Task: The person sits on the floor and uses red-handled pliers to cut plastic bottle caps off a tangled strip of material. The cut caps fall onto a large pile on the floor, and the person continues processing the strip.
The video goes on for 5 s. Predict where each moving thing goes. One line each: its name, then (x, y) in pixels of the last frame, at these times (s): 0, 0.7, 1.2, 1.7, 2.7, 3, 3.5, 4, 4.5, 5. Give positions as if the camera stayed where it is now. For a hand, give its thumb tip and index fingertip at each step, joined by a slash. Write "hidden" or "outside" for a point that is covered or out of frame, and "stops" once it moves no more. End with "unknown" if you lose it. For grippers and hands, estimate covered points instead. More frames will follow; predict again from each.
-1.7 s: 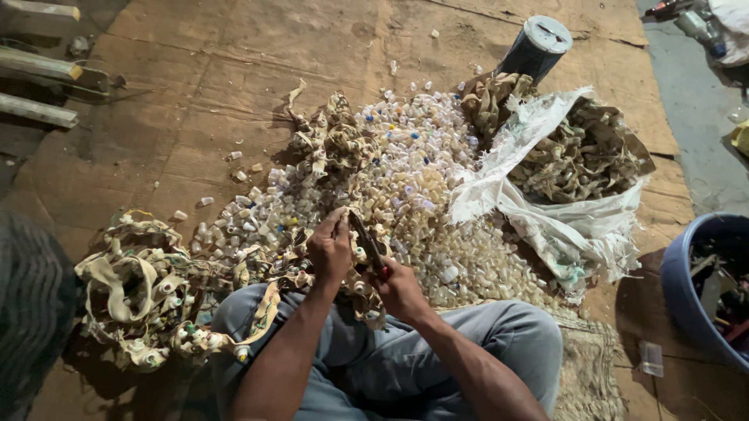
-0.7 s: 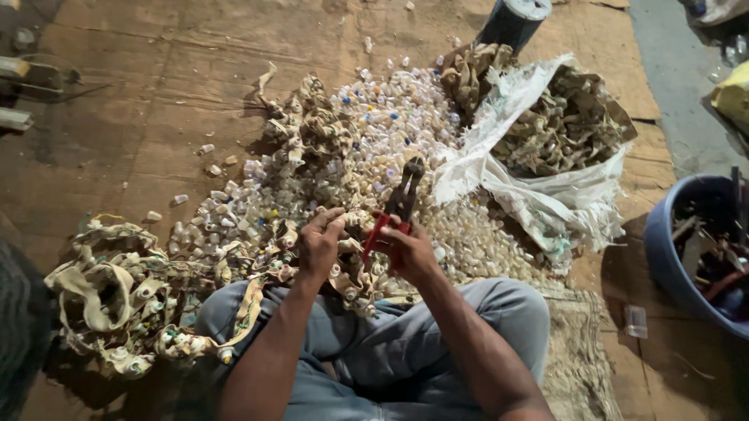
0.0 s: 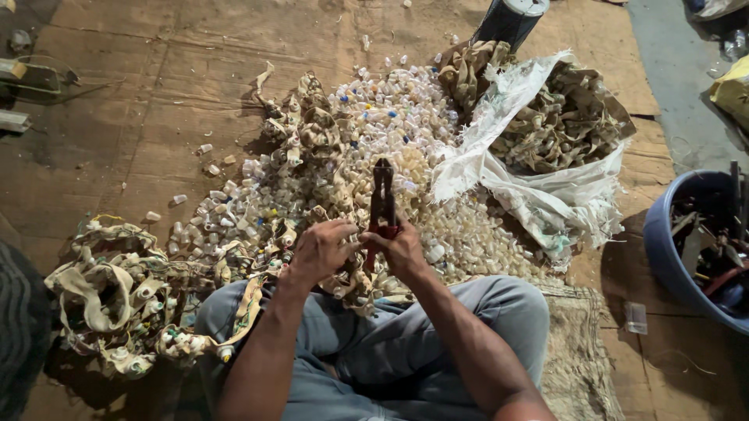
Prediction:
red-handled pliers: (382, 210) (397, 223) (374, 232) (396, 208) (364, 235) (365, 236) (380, 229) (369, 233) (393, 210) (381, 215)
tangled beige strip with caps: (348, 260) (345, 256) (331, 251) (340, 248) (342, 251) (342, 251) (330, 244) (333, 250) (335, 249) (348, 247)
left hand: (361, 243)/(357, 227) (345, 218)/(345, 214) (307, 210)/(309, 205) (325, 211)/(323, 206) (330, 212)/(330, 205) (328, 211)/(329, 202) (301, 202)/(307, 198) (313, 214)/(315, 206) (306, 215)/(309, 208) (335, 237)/(340, 232)
right hand: (365, 235)/(373, 221) (390, 221)/(387, 228) (360, 246)/(359, 251) (387, 241)/(387, 234) (385, 258)/(381, 250) (376, 250)/(377, 256) (374, 242)/(370, 252) (358, 232)/(345, 227) (379, 236)/(376, 215) (365, 225)/(366, 227)

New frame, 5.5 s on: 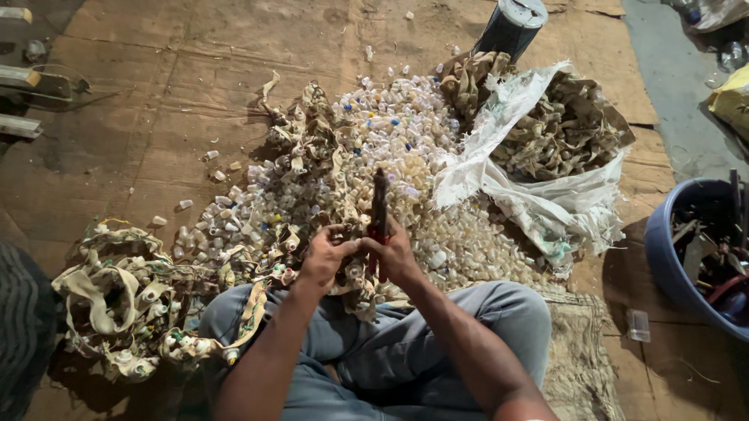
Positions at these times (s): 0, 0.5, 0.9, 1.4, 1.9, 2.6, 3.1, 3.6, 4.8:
red-handled pliers: (378, 219) (396, 215) (394, 226) (372, 244) (392, 219) (367, 239) (367, 239) (380, 239) (396, 220)
tangled beige strip with caps: (350, 257) (356, 256) (350, 260) (329, 248) (339, 247) (339, 250) (340, 249) (329, 247) (346, 250)
left hand: (356, 240)/(347, 228) (364, 240)/(367, 232) (334, 223)/(336, 214) (298, 215)/(298, 206) (323, 218)/(317, 210) (332, 219)/(319, 208) (331, 219)/(320, 208) (302, 206)/(296, 202) (342, 238)/(338, 212)
right hand: (362, 238)/(369, 213) (381, 229)/(384, 219) (396, 219)/(383, 227) (359, 263)/(349, 265) (395, 256)/(386, 208) (395, 268)/(374, 225) (379, 257)/(378, 242) (375, 249)/(372, 269) (386, 246)/(385, 226)

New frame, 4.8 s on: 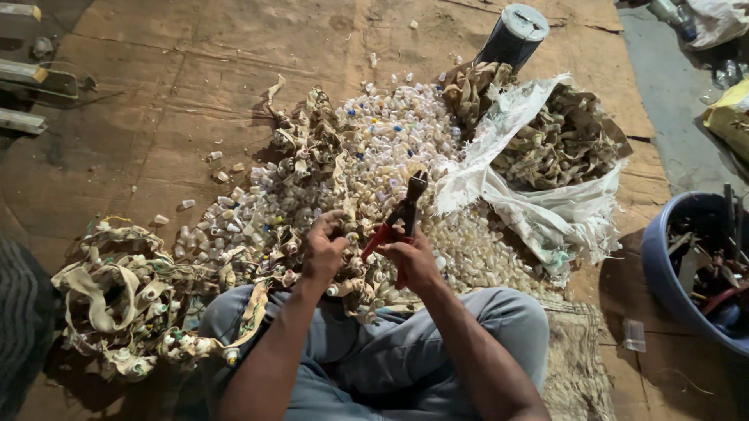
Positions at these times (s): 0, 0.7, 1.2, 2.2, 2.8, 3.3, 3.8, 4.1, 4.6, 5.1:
red-handled pliers: (399, 222) (393, 221) (374, 258) (378, 259) (371, 260) (372, 255) (397, 228) (380, 236) (399, 231) (395, 224)
left hand: (345, 239)/(342, 213) (349, 231)/(351, 223) (339, 221)/(331, 220) (352, 227)/(354, 226) (346, 230)/(353, 222) (331, 218)/(328, 216) (337, 219)/(334, 219) (339, 227)/(340, 222) (320, 214)/(330, 214) (344, 231)/(354, 243)
right hand: (389, 248)/(388, 228) (388, 248)/(384, 218) (386, 292)/(370, 252) (387, 281)/(377, 245) (369, 282)/(372, 281) (362, 267)/(366, 274) (388, 224)/(381, 237) (368, 239)/(360, 235) (392, 247)/(389, 244) (375, 240)/(372, 236)

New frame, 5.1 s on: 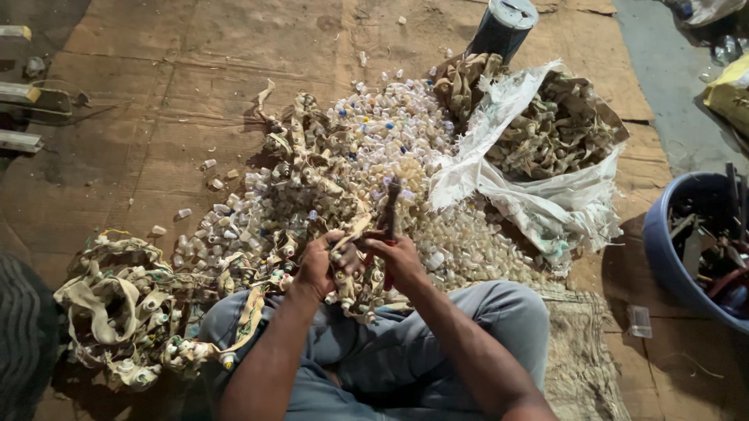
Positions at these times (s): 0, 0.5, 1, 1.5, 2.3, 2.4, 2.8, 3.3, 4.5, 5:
red-handled pliers: (387, 225) (388, 224) (397, 229) (385, 244) (372, 251) (362, 255) (361, 254) (363, 251) (385, 230) (374, 240)
left hand: (337, 234)/(347, 246) (356, 234)/(363, 230) (345, 228)/(337, 223) (320, 220)/(319, 221) (316, 215)/(316, 223) (316, 215)/(318, 226) (327, 219)/(324, 226) (326, 219)/(325, 224) (332, 233)/(327, 219) (313, 231)/(309, 224)
right hand: (367, 242)/(365, 238) (366, 239)/(362, 239) (384, 229)/(377, 232) (371, 268)/(370, 258) (380, 278)/(372, 278) (371, 283)/(366, 282) (369, 285)/(366, 284) (361, 275)/(371, 261) (381, 228)/(373, 236) (368, 236)/(357, 235)

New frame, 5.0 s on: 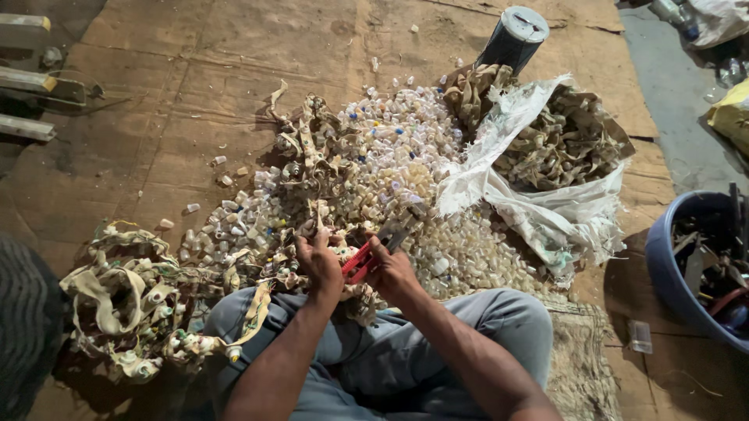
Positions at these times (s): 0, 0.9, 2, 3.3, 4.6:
red-handled pliers: (382, 242) (408, 222) (386, 221) (386, 246) (366, 248)
left hand: (322, 231)/(318, 224) (324, 229)/(335, 225) (355, 240)/(335, 219) (319, 216)/(301, 209) (337, 222)/(318, 211)
right hand: (376, 238)/(366, 237) (397, 242)/(391, 227) (368, 239)/(379, 226) (366, 271)/(362, 253) (376, 268)/(366, 239)

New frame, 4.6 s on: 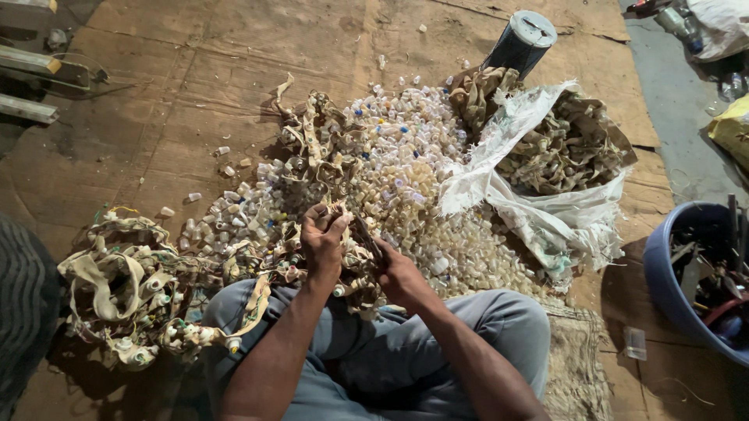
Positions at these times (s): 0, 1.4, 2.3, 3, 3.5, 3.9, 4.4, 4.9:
red-handled pliers: (371, 244) (385, 240) (398, 229) (397, 222) (400, 233) (387, 234) (386, 236) (415, 218)
left hand: (343, 217)/(325, 205) (324, 222)/(333, 216) (354, 231)/(347, 226) (356, 227)/(355, 229) (348, 226)/(355, 226) (361, 231)/(368, 239) (359, 233)/(347, 236) (347, 225)/(334, 217)
right hand: (380, 265)/(371, 236) (380, 235)/(373, 240) (388, 254)/(382, 232) (379, 239)/(384, 224) (392, 238)/(387, 222) (378, 243)/(377, 241) (382, 244)/(379, 243) (412, 224)/(452, 197)

